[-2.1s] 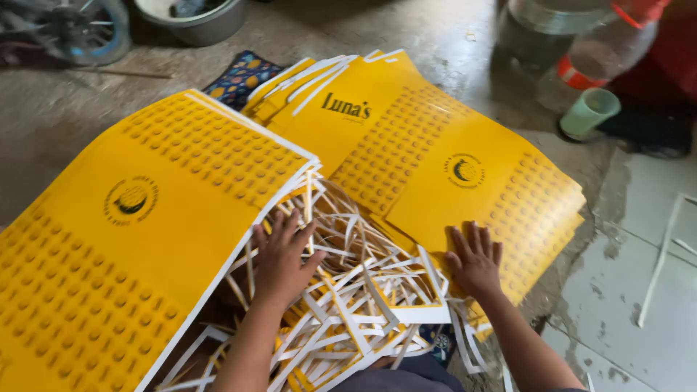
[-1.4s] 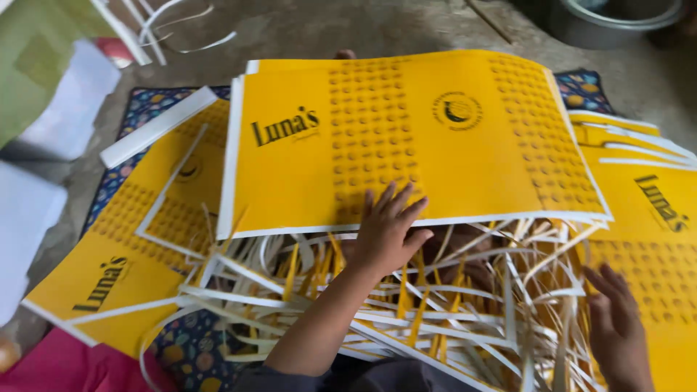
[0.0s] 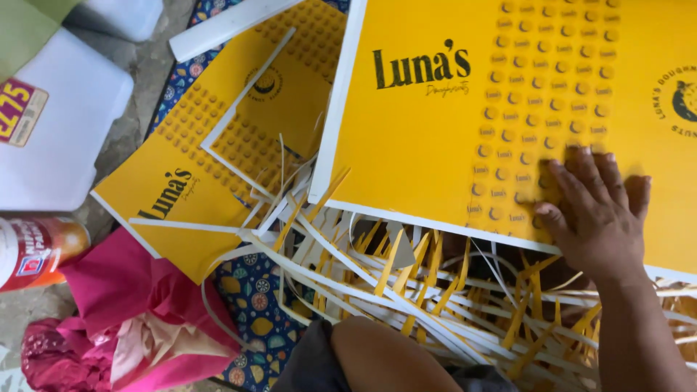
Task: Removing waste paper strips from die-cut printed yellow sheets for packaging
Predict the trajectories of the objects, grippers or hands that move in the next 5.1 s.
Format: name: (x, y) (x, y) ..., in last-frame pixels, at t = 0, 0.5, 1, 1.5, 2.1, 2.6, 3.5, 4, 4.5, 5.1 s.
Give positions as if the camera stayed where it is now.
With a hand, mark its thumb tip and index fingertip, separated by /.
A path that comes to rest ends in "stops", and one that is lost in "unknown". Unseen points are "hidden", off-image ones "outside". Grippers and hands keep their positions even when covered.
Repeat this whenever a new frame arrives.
yellow Luna's printed die-cut sheet: (604, 122) (604, 122) (604, 122) (601, 130) (604, 135) (598, 150) (594, 153) (597, 143) (641, 184) (561, 159)
white paper border strip: hidden hidden hidden hidden hidden (327, 116) (323, 101) (316, 97) (299, 157) (393, 277)
right hand: (543, 214)/(555, 168) (548, 211)/(558, 167) (543, 212)/(553, 167) (541, 213)/(552, 168) (542, 219)/(552, 173) (524, 266)/(517, 237) (514, 276)/(518, 249) (541, 238)/(534, 238) (592, 368)/(575, 340) (643, 299)/(644, 273)

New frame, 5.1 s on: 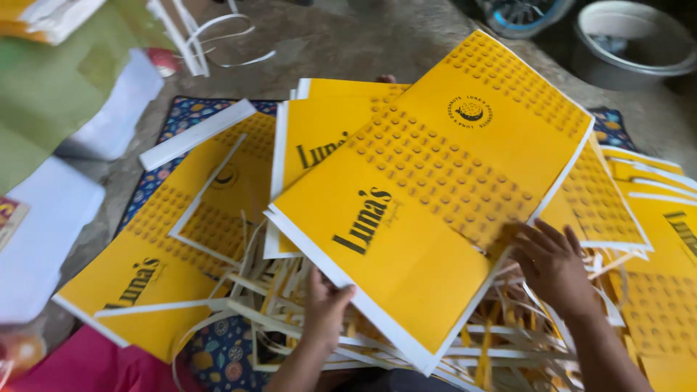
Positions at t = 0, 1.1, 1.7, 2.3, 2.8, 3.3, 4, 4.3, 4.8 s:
yellow Luna's printed die-cut sheet: (441, 180) (448, 162) (451, 168) (460, 164) (462, 162) (466, 161) (473, 161) (477, 168) (461, 167)
white paper border strip: (348, 292) (304, 244) (319, 263) (304, 271) (317, 258) (306, 246) (319, 248) (318, 234) (308, 218)
left hand: (352, 286)/(336, 261) (245, 218)/(251, 215) (314, 261)/(319, 265) (305, 272)/(309, 274) (355, 285)/(353, 297) (372, 306)/(354, 294) (363, 313)/(328, 288) (347, 258)/(322, 233) (426, 192)/(405, 168)
right hand: (518, 256)/(510, 238) (425, 210)/(418, 183) (425, 209)/(421, 183) (424, 206)/(425, 180) (423, 203)/(424, 178) (425, 199)/(427, 176) (430, 197)/(431, 176) (478, 227)/(471, 234) (458, 254)/(449, 268)

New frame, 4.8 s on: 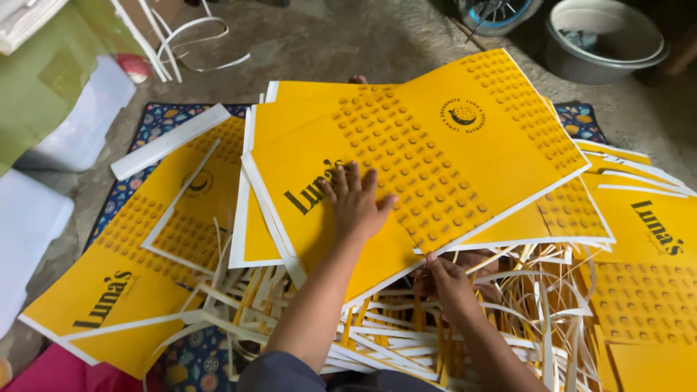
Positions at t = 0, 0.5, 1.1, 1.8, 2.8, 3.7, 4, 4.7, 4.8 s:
yellow Luna's printed die-cut sheet: (427, 166) (428, 166) (442, 213) (441, 205) (420, 228) (415, 223) stops
white paper border strip: (276, 223) (265, 242) (260, 228) (263, 238) (518, 361) (505, 381) (482, 390) outside outside
left hand: (393, 192)/(373, 169) (392, 194)/(375, 169) (394, 222)/(386, 194) (460, 187)/(443, 153) (433, 196)/(423, 178) (509, 215)/(500, 174) (491, 220)/(492, 179) stops
right hand: (429, 253)/(422, 267) (433, 264)/(425, 269) (459, 317)/(439, 326) (456, 317)/(464, 344) (557, 361)/(549, 382) outside outside outside outside

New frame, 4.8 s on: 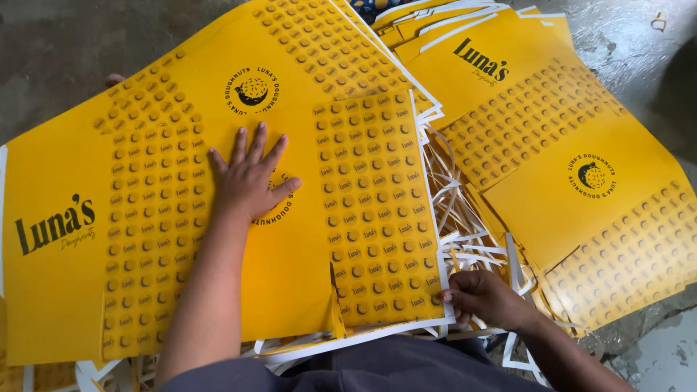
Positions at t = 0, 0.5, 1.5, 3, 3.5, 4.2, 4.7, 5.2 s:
yellow Luna's printed die-cut sheet: (223, 233) (220, 231) (216, 222) (206, 217) (204, 222) (201, 197) (197, 210) (499, 150)
white paper border strip: (387, 331) (411, 342) (455, 296) (441, 268) (379, 268) stops
left hand: (300, 178)/(283, 134) (300, 182)/(286, 135) (305, 202)/(295, 156) (306, 202)/(294, 156) (304, 197)/(292, 154) (322, 217)/(296, 181) (275, 268)/(279, 240) (442, 227)/(465, 202)
right hand: (441, 295)/(458, 308) (463, 298)/(475, 311) (424, 224)/(436, 240) (452, 133)/(443, 145) (436, 141)/(431, 153) (439, 190)/(436, 172) (416, 177)/(419, 181) (617, 285)/(610, 287)

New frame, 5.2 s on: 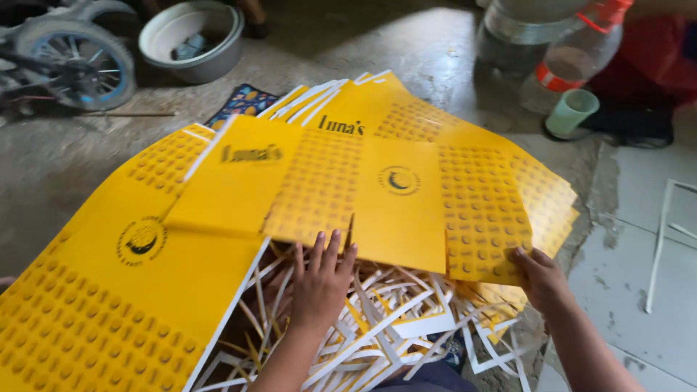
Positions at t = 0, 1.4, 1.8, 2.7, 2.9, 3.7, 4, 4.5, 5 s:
yellow Luna's printed die-cut sheet: (359, 196) (315, 223) (315, 223) (315, 223) (315, 223) (315, 223) hidden hidden hidden
yellow Luna's printed die-cut sheet: (114, 278) (114, 278) (114, 278) (119, 310) (83, 323) (140, 308) (162, 300) (189, 263) (166, 270)
left hand: (350, 274)/(354, 247) outside outside outside outside outside outside outside outside
right hand: (513, 250)/(511, 253) (434, 188)/(456, 218) (242, 318)/(214, 306) (245, 290)/(226, 300) (186, 301)/(174, 304) (245, 249)/(230, 256) (265, 210)/(250, 213) (179, 334)/(147, 319) (166, 356)/(134, 339)

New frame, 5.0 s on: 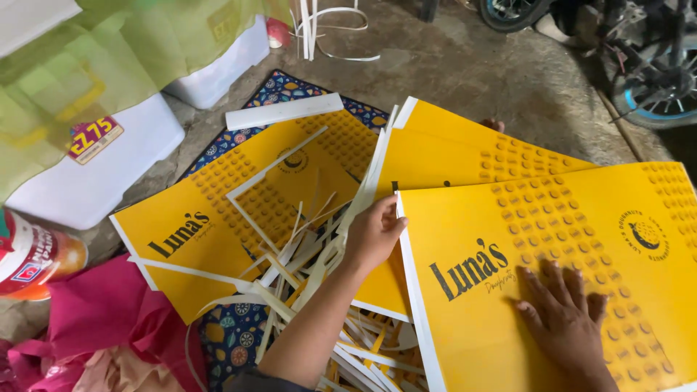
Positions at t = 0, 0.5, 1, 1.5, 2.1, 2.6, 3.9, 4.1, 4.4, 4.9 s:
yellow Luna's printed die-cut sheet: (594, 278) (591, 274) (595, 278) (594, 276) (581, 273) (584, 270) (598, 272) (602, 279) (598, 295) (593, 287)
white paper border strip: (416, 294) (407, 283) (409, 286) (400, 269) (383, 272) (383, 265) (367, 271) (352, 265) (335, 254) (339, 252)
left hand: (404, 219)/(394, 195) (379, 214)/(369, 198) (404, 241)/(390, 216) (404, 255)/(400, 228) (385, 248)/(382, 234) (395, 296)/(379, 266) (401, 365)/(370, 307) (387, 362)/(359, 302) (366, 329)/(346, 284) (501, 273)/(505, 247)
right hand: (520, 303)/(524, 266) (514, 299)/(523, 264) (505, 282)/(517, 254) (499, 273)/(514, 248) (486, 268)/(502, 244) (485, 265)/(502, 243) (491, 259)/(511, 239) (492, 270)/(510, 246) outside/(496, 380) (489, 374)/(478, 390)

